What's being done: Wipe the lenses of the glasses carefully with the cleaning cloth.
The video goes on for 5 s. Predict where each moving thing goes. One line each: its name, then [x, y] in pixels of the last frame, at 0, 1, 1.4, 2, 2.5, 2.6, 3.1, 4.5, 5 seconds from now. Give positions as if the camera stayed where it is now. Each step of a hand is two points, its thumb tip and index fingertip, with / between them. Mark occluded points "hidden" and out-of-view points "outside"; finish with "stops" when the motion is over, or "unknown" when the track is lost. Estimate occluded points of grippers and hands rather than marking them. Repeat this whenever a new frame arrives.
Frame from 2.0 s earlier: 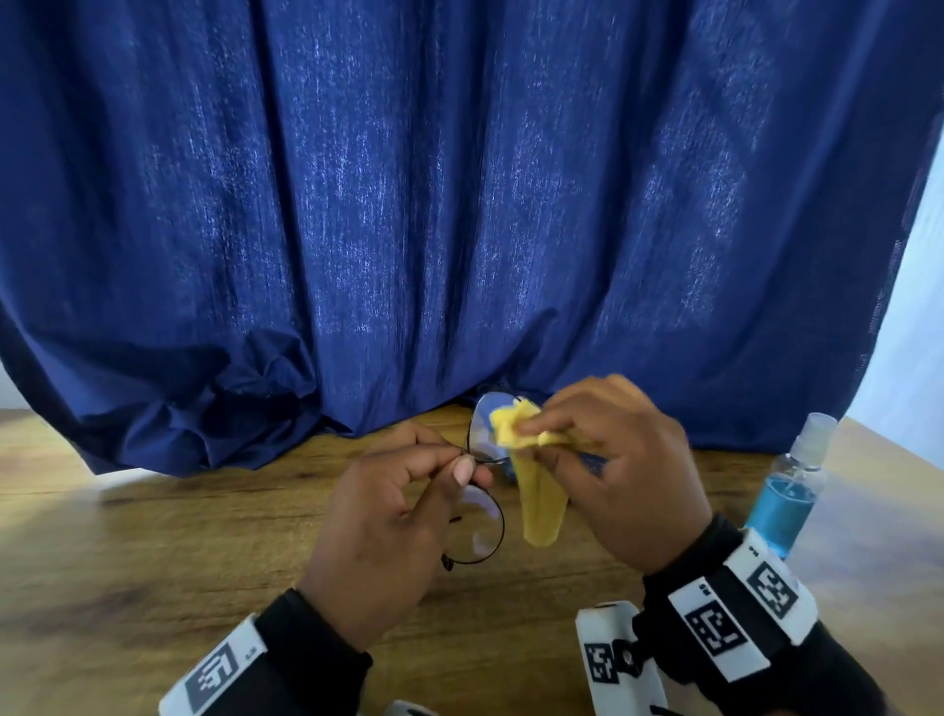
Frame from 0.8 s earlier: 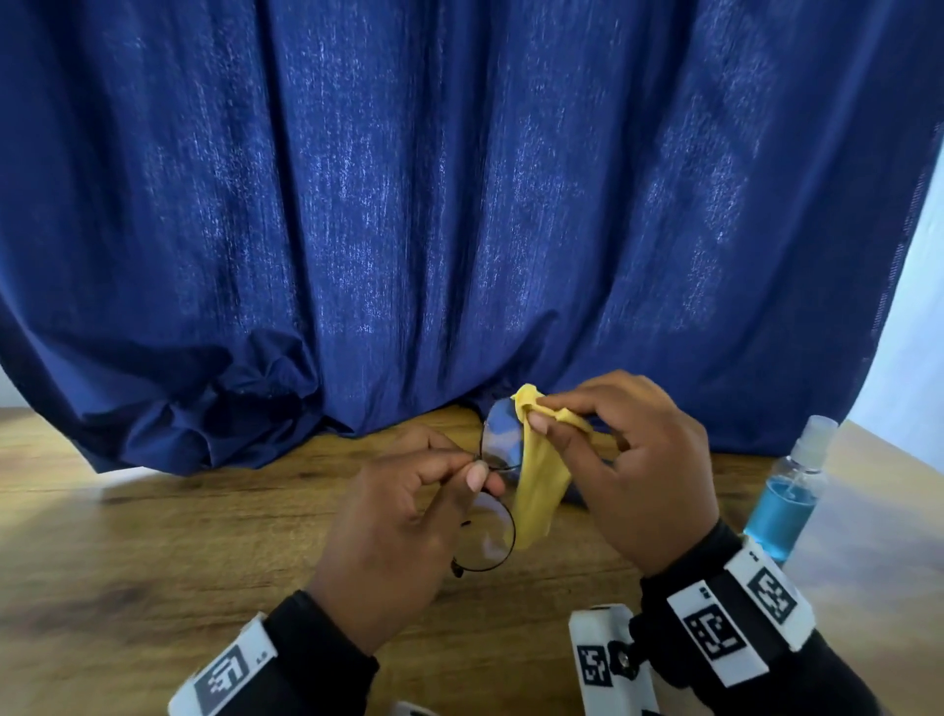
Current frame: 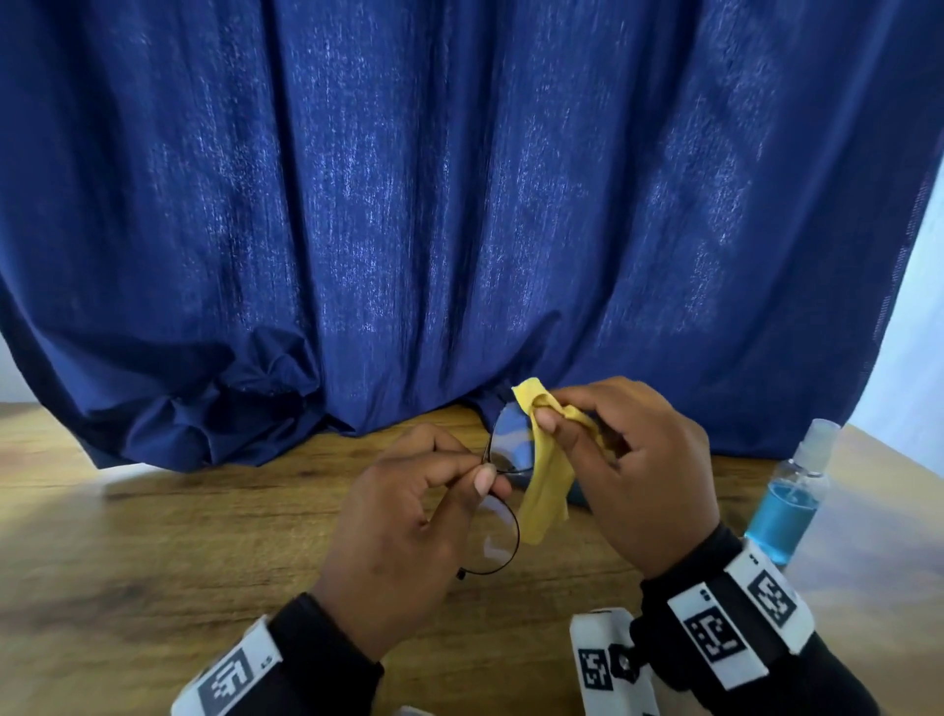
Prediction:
thin black-framed glasses: [500, 483] [500, 471] [509, 479] [522, 524] [503, 484] [501, 474] [487, 471] [505, 506] [455, 454]
yellow cleaning cloth: [549, 455] [530, 425] [554, 422] [557, 464] [529, 459] [530, 459] [514, 462] [532, 456] [548, 452]
left hand: [489, 472]/[511, 493] [490, 464]/[510, 469] [499, 465]/[520, 477] [513, 497]/[531, 512] [492, 477]/[511, 485] [492, 472]/[509, 491] [478, 462]/[499, 473] [501, 495]/[505, 520] [436, 431]/[461, 443]
right hand: [543, 410]/[541, 400] [509, 466]/[514, 414] [522, 429]/[528, 405] [512, 433]/[548, 348] [521, 425]/[551, 339] [515, 424]/[544, 338] [496, 476]/[532, 341] [499, 467]/[528, 352] [558, 408]/[555, 385]

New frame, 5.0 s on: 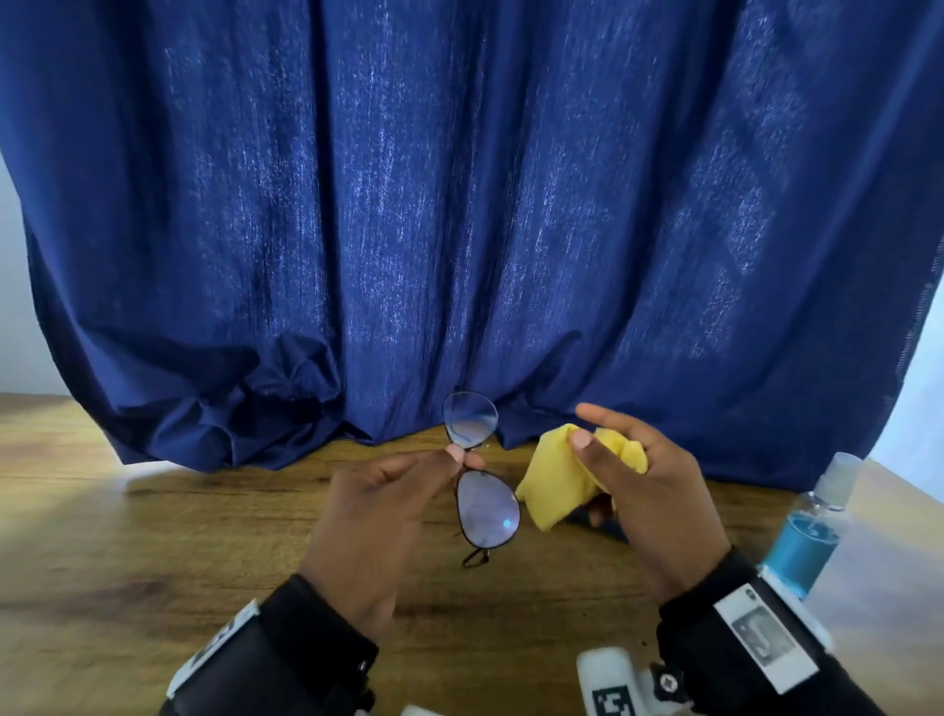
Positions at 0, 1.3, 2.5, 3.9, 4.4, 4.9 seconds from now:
thin black-framed glasses: [478, 469] [494, 420] [515, 428] [501, 440] [478, 437] [487, 439]
yellow cleaning cloth: [568, 472] [515, 512] [521, 512] [523, 523] [522, 515] [533, 497]
left hand: [460, 446]/[484, 459] [478, 451]/[507, 448] [494, 467]/[517, 455] [509, 476]/[515, 483] [475, 451]/[485, 449] [484, 455]/[498, 453]
right hand: [580, 429]/[577, 406] [488, 512]/[500, 469] [498, 506]/[515, 410] [494, 499]/[489, 421] [492, 527]/[498, 412] [520, 483]/[525, 409]

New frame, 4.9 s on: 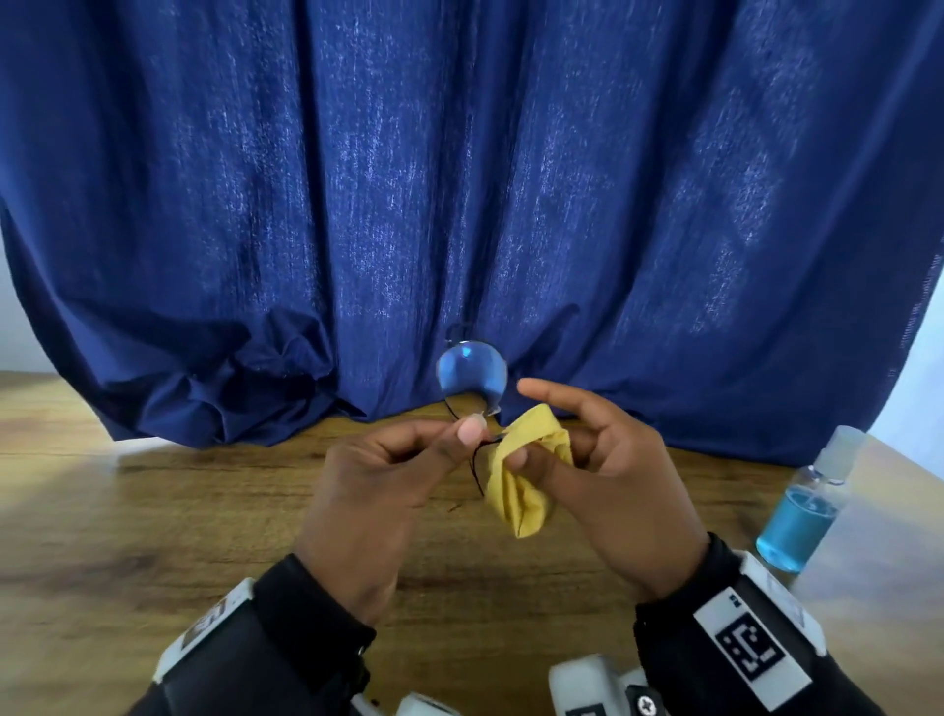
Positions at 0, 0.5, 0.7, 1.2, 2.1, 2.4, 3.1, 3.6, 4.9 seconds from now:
thin black-framed glasses: [479, 410] [512, 450] [511, 449] [526, 461] [504, 450] [507, 453] [505, 455] [512, 458] [513, 450]
yellow cleaning cloth: [527, 469] [527, 497] [528, 492] [523, 503] [547, 438] [551, 437] [534, 438] [529, 437] [520, 431]
left hand: [476, 426]/[491, 425] [506, 462]/[502, 452] [506, 458]/[502, 449] [508, 464]/[505, 456] [486, 445]/[493, 438] [493, 450]/[498, 443] [490, 448]/[494, 444] [498, 452]/[498, 447] [491, 441]/[509, 453]
right hand: [512, 455]/[520, 380] [526, 495]/[505, 432] [521, 481]/[503, 430] [507, 503]/[515, 444] [516, 465]/[531, 389] [510, 455]/[584, 374] [517, 450]/[533, 419] [518, 451]/[509, 437] [527, 441]/[506, 425]

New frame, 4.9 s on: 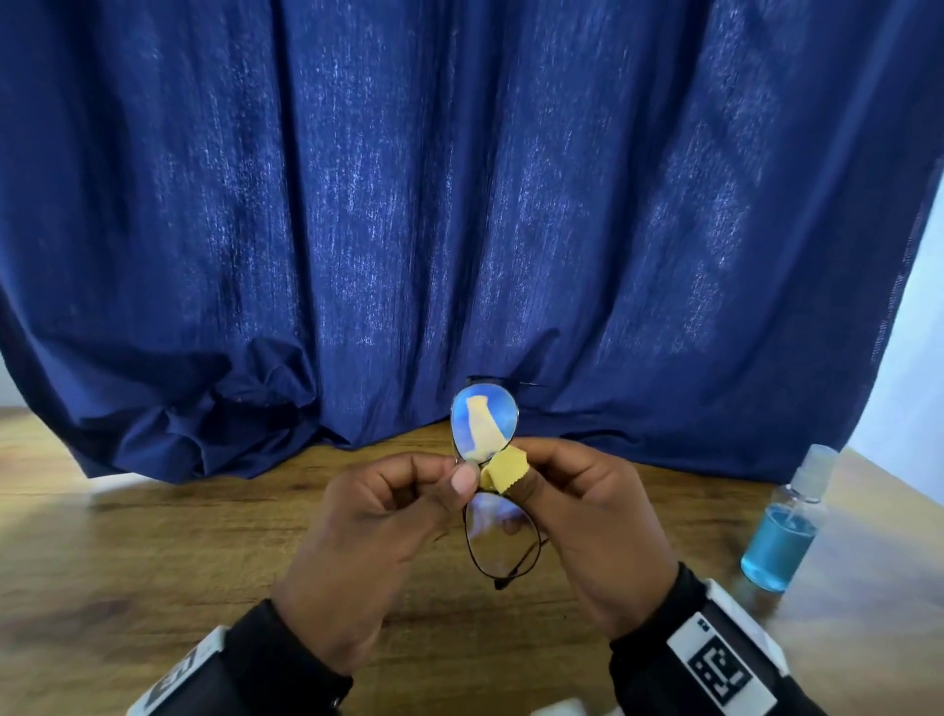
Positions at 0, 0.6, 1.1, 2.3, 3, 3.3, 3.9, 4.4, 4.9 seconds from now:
thin black-framed glasses: [491, 481] [492, 487] [494, 495] [474, 471] [477, 482] [439, 466] [453, 470] [475, 475] [464, 472]
yellow cleaning cloth: [499, 461] [498, 468] [499, 474] [491, 475] [501, 515] [529, 464] [467, 483] [489, 504] [484, 514]
left hand: [469, 473]/[488, 483] [473, 482]/[489, 490] [473, 487]/[490, 497] [457, 478]/[467, 477] [460, 468]/[462, 483] [418, 450]/[427, 457] [431, 459]/[439, 464] [448, 462]/[461, 464] [441, 461]/[451, 463]
right hand: [505, 472]/[485, 455] [503, 480]/[497, 464] [503, 484]/[494, 470] [498, 484]/[495, 468] [502, 516]/[491, 508] [529, 465]/[535, 439] [478, 515]/[452, 496] [508, 478]/[478, 481] [504, 480]/[472, 467]

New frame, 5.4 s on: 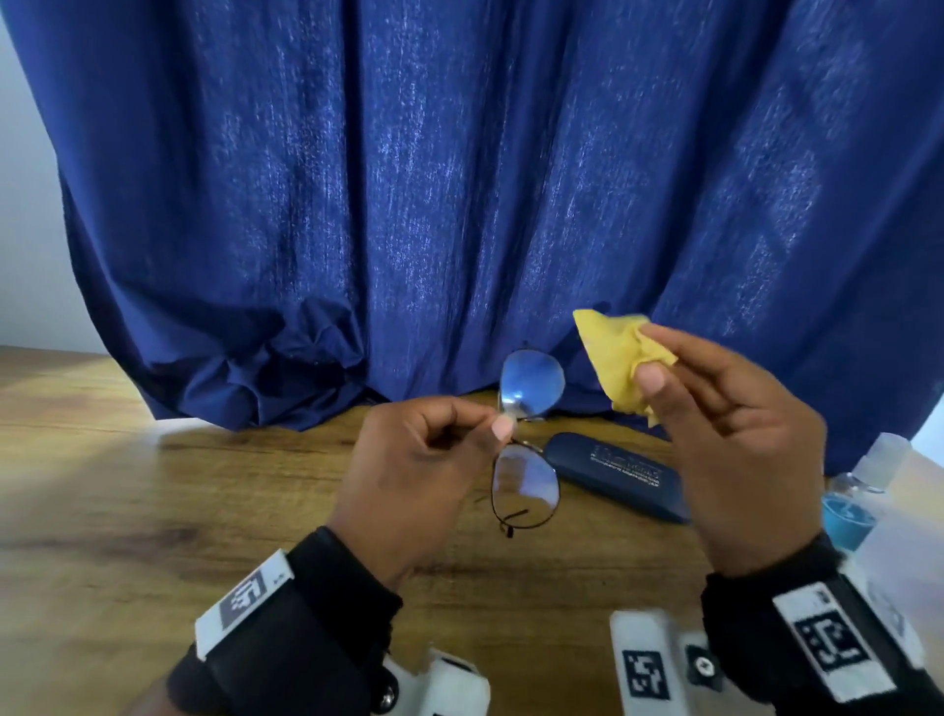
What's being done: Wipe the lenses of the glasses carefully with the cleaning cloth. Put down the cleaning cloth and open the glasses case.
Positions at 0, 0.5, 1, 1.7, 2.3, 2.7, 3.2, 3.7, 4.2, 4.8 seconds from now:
thin black-framed glasses: [525, 438] [539, 446] [537, 455] [545, 466] [532, 436] [543, 441] [576, 572] [549, 616] [487, 597] [487, 597]
yellow cleaning cloth: [621, 359] [629, 396] [605, 430] [604, 419] [633, 425] [659, 445] outside outside [911, 702] [813, 631]
left hand: [505, 418]/[511, 425] [526, 430]/[534, 435] [525, 438]/[526, 445] [535, 447]/[533, 458] [523, 423]/[520, 430] [550, 458]/[540, 469] [592, 574]/[570, 561] [583, 617]/[560, 596] [687, 533]/[674, 541] [529, 439]/[538, 437]
right hand: [644, 372]/[653, 331] [641, 386]/[635, 355] [631, 409]/[582, 384] [632, 400]/[583, 375] [631, 400]/[589, 395] [651, 403]/[651, 385] [831, 606]/[818, 591] outside/[827, 707] [798, 592]/[775, 590] [687, 496]/[686, 478]

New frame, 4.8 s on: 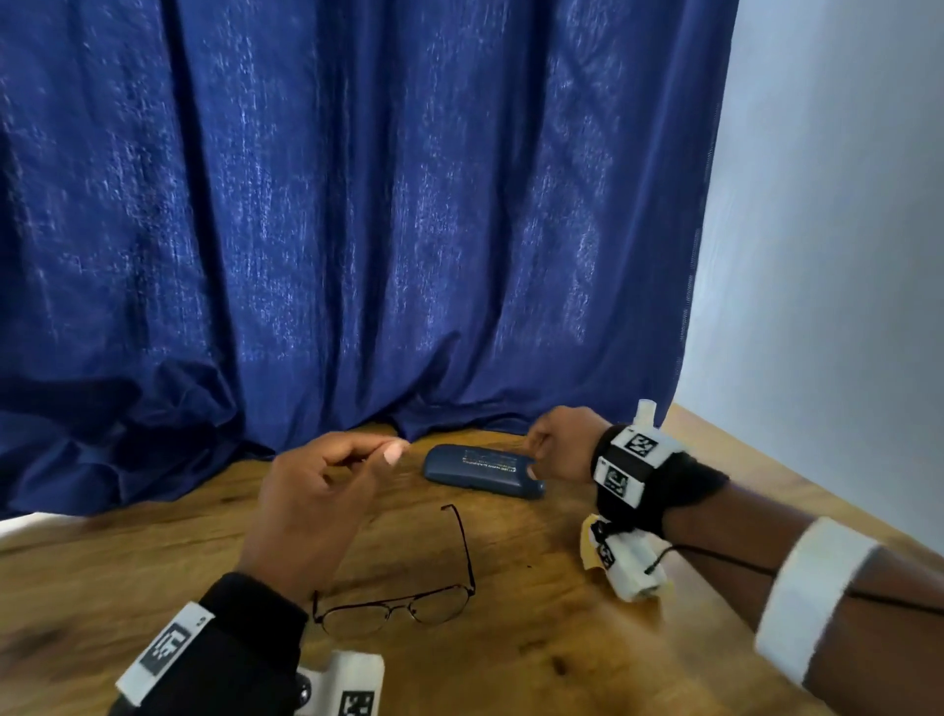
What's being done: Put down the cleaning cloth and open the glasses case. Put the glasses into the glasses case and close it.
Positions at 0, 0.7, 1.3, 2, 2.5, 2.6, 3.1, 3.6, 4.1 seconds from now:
thin black-framed glasses: [395, 599] [395, 599] [395, 599] [395, 599] [395, 599] [395, 599] [395, 599] [395, 599] [370, 561]
dark blue glasses case: [482, 469] [421, 405] [355, 423] [401, 428] [423, 443] [431, 446] [463, 463] [452, 445] [452, 445]
left hand: [398, 448]/[405, 446] [312, 418]/[304, 385] [343, 444]/[310, 402] [384, 481]/[361, 419] [412, 512]/[371, 406] [413, 515]/[370, 404] [289, 480]/[274, 513] [324, 553]/[289, 589] [313, 530]/[297, 548]
right hand: [532, 471]/[532, 458] [427, 448]/[441, 400] [389, 450]/[386, 412] [417, 442]/[414, 407] [462, 406]/[453, 413] [463, 406]/[456, 417] [497, 432]/[505, 462] [469, 432]/[486, 460] [423, 499]/[438, 507]

